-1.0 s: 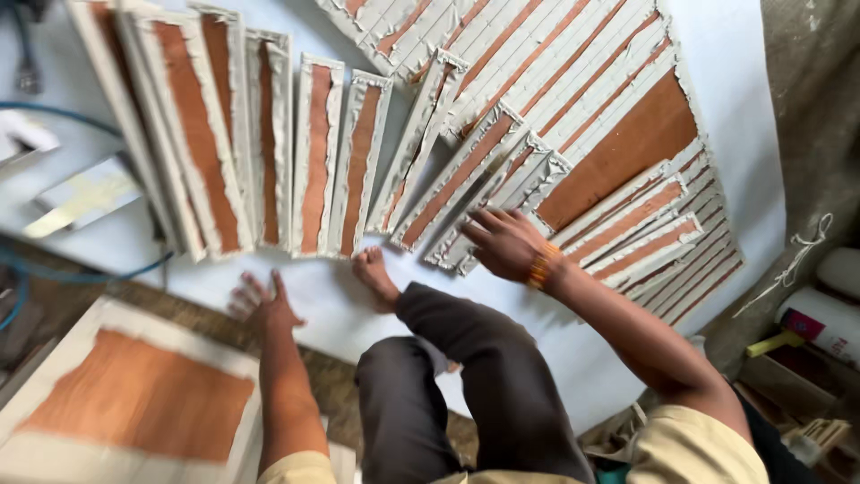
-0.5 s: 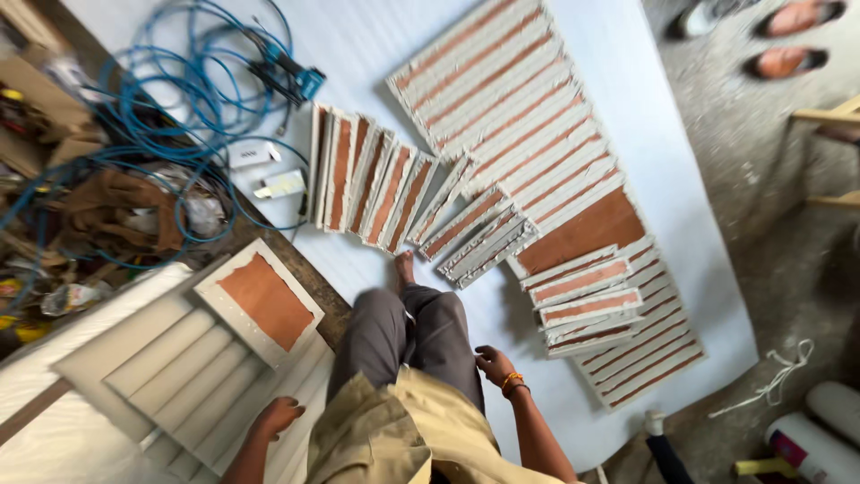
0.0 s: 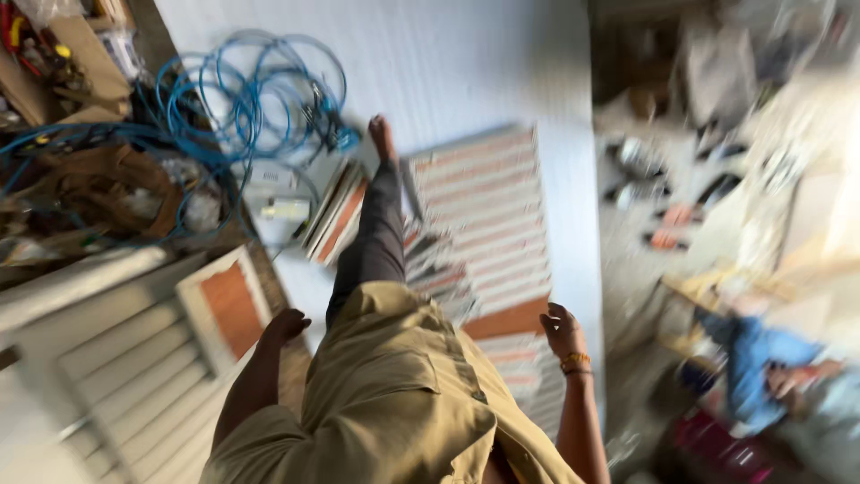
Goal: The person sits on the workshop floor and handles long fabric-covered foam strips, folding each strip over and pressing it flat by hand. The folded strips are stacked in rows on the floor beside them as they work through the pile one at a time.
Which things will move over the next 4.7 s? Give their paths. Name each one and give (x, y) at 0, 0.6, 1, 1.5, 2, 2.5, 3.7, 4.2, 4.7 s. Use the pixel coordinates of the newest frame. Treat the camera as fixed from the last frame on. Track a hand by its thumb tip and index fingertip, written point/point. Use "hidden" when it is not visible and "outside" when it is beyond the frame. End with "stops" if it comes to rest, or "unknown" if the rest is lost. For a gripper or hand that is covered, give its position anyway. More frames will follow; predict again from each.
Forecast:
left hand: (323, 308)/(315, 303) (369, 130)/(356, 126) (482, 144)/(477, 156) (592, 60)/(587, 61) (536, 77)/(544, 85) (475, 46)/(526, 38) (460, 137)/(468, 151) (418, 155)/(427, 163) (384, 207)/(393, 201)
right hand: (533, 301)/(541, 288) (511, 82)/(497, 77) outside outside outside unknown

